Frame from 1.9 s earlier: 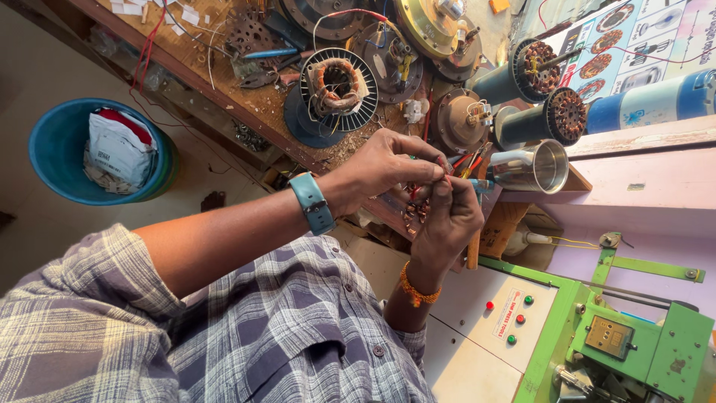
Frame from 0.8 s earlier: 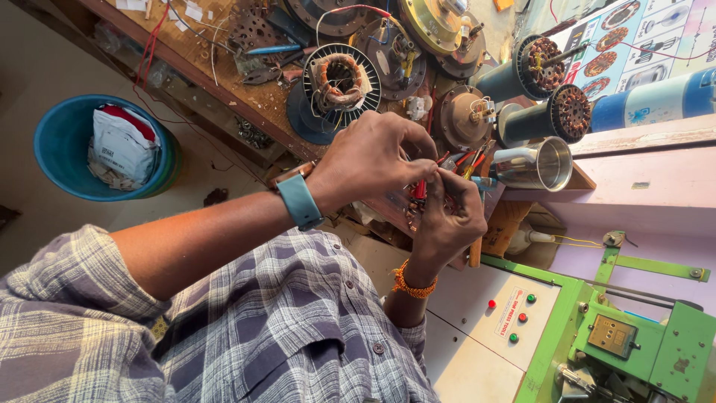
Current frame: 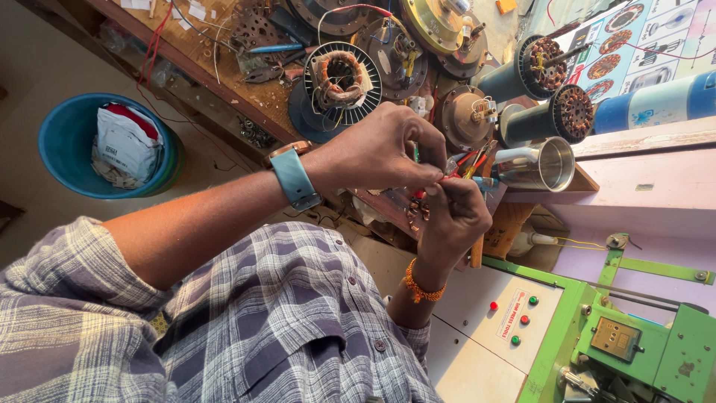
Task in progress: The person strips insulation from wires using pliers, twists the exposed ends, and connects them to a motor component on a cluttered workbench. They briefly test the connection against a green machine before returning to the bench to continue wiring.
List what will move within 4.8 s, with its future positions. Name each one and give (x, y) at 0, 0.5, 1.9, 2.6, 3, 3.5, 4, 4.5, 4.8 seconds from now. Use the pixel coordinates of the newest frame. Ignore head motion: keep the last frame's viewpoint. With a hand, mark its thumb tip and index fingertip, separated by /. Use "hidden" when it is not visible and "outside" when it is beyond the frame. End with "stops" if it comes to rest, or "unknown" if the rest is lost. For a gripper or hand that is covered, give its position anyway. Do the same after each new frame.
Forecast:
short red wire: (446, 177) hidden hidden (441, 169) (430, 162) (427, 157) (425, 158) (406, 174) (405, 176)
left hand: (433, 174)/(436, 172) (422, 178)/(416, 164) (413, 164)/(415, 163) (423, 141)/(425, 139) (416, 169)/(420, 155) (412, 167)/(418, 156) (411, 157)/(409, 153) (394, 172)/(391, 165) (393, 169)/(396, 159)
right hand: (431, 182)/(438, 184) (428, 179)/(434, 180) (416, 170)/(425, 163) (442, 176)/(436, 171) (431, 172)/(431, 163) (430, 171)/(424, 162) (427, 172)/(421, 165) (408, 181)/(407, 174) (410, 181)/(402, 180)

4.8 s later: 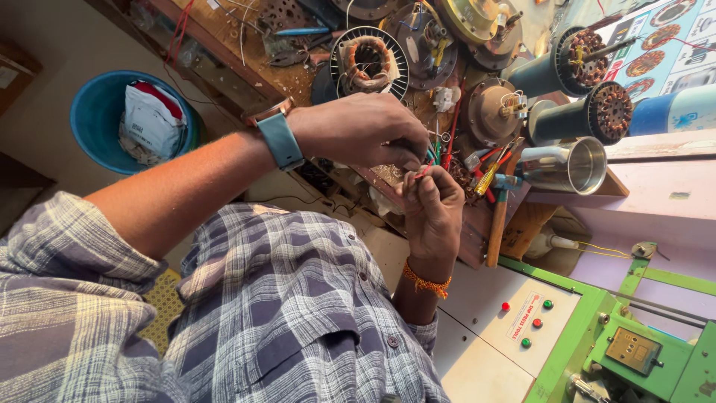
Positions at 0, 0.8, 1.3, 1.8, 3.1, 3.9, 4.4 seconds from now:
short red wire: (423, 172) (421, 169) (425, 178) (426, 171) (424, 147) (429, 152) (421, 151)
left hand: (411, 164)/(415, 154) (412, 166)/(443, 100) (403, 158)/(429, 116) (415, 173)/(417, 164) (420, 152)/(418, 154) (422, 140)/(418, 132) (417, 140)/(418, 145)
right hand: (427, 177)/(419, 176) (431, 172)/(432, 166) (436, 182)/(428, 177) (429, 176)/(429, 172) (435, 166)/(440, 159) (432, 166)/(430, 161) (420, 163)/(419, 160)

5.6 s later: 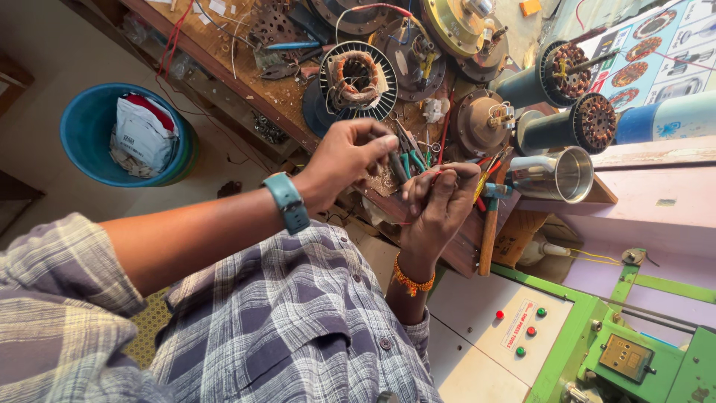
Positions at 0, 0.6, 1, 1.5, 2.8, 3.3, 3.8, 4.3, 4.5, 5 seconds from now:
short red wire: (436, 172) (432, 181) (429, 177) hidden hidden (398, 241) hidden hidden hidden hidden
left hand: (399, 146)/(402, 144) (425, 187)/(430, 172) (417, 180)/(423, 168) (400, 190)/(397, 185) (353, 206)/(357, 194) (389, 249)/(390, 242) (374, 263)/(378, 253) (386, 252)/(385, 241) (384, 255)/(386, 245) (379, 250)/(376, 240)
right hand: (454, 171)/(444, 171) (451, 174)/(439, 172) (449, 184)/(437, 170) (430, 269)/(406, 255) (468, 351)/(447, 334) (453, 344)/(432, 324) (441, 344)/(442, 339) (437, 345)/(439, 339) (434, 336)/(437, 331) (428, 327)/(430, 323)

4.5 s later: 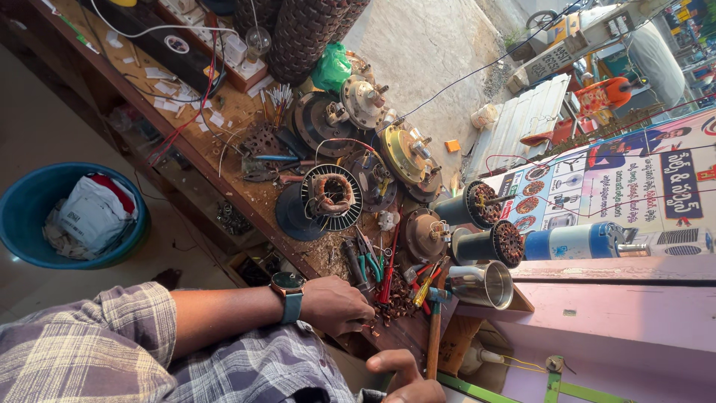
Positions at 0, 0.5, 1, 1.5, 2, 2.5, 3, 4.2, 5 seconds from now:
short red wire: hidden hidden hidden hidden (397, 269) (374, 265) (374, 256) (379, 244) (390, 232)
metal scissors: (383, 249) (383, 249) (383, 249) (383, 249) (383, 249) (383, 249) (383, 249) (426, 236) (422, 246)
left hand: (356, 332)/(358, 323) (352, 328)/(349, 318) (354, 325)/(355, 316) (392, 265)/(389, 261) (387, 271)/(382, 265) (366, 264)/(367, 265) (366, 258)/(368, 258) (374, 244)/(378, 240) (383, 236)/(387, 230)
right hand: outside/(407, 402) (399, 398)/(400, 394) (386, 395)/(389, 391) (396, 289)/(413, 264) (399, 277)/(404, 269) (355, 327)/(350, 324) (390, 259)/(397, 249) (430, 236)/(444, 223) (422, 245)/(426, 230)

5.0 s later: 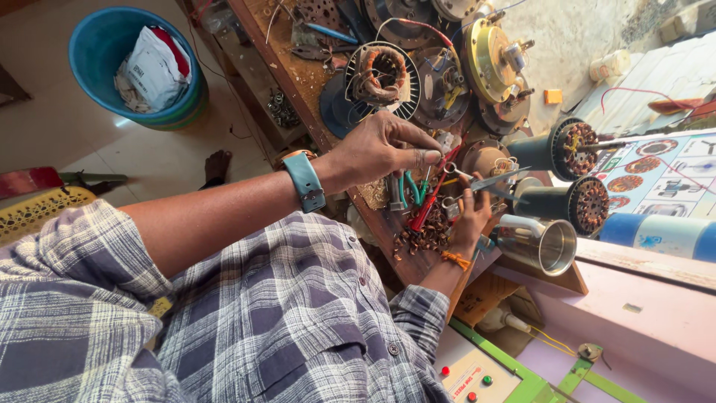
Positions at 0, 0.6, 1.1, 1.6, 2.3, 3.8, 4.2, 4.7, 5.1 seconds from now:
short red wire: (443, 157) (447, 154) (425, 157) hidden hidden (434, 146) (438, 143) (429, 161) (426, 160)
metal scissors: (479, 185) (453, 196) (421, 196) (435, 186) (439, 198) (414, 194) (431, 220) (413, 229) (405, 226)
left hand: (434, 158)/(439, 154) (429, 156)/(437, 151) (412, 160)/(416, 153) (416, 165)/(424, 160) (425, 166)/(434, 160) (421, 146)/(431, 145) (424, 142)/(432, 136) (426, 156)/(425, 156) (421, 154)/(423, 161)
right hand: (469, 188)/(479, 171) (442, 193)/(441, 182) (397, 200)/(414, 164) (411, 199)/(426, 172) (416, 200)/(435, 172) (402, 209)/(403, 181) (418, 222)/(420, 193) (403, 241)/(401, 211) (399, 239)/(392, 209)

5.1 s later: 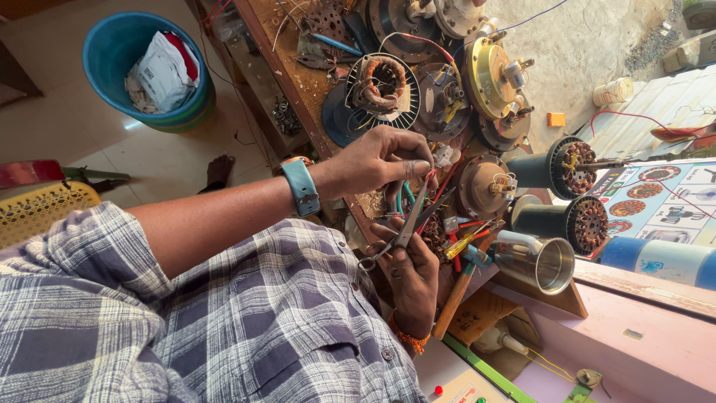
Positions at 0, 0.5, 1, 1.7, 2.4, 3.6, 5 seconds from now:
short red wire: (431, 174) (434, 183) (437, 177) (429, 174) (412, 196) hidden hidden
metal scissors: (405, 233) (410, 230) (410, 226) (443, 224) (445, 197) stops
left hand: (426, 167)/(427, 174) (429, 184)/(429, 186) (426, 180)/(428, 181) (420, 167)/(420, 172) (404, 192)/(405, 199) (378, 174)/(375, 165) (401, 213)/(395, 202)
right hand: (399, 249)/(394, 220) (405, 248)/(399, 219) (407, 243)/(402, 211) (439, 245)/(433, 217) (444, 214)/(440, 196) (405, 209)/(405, 209) (398, 220)/(396, 219)

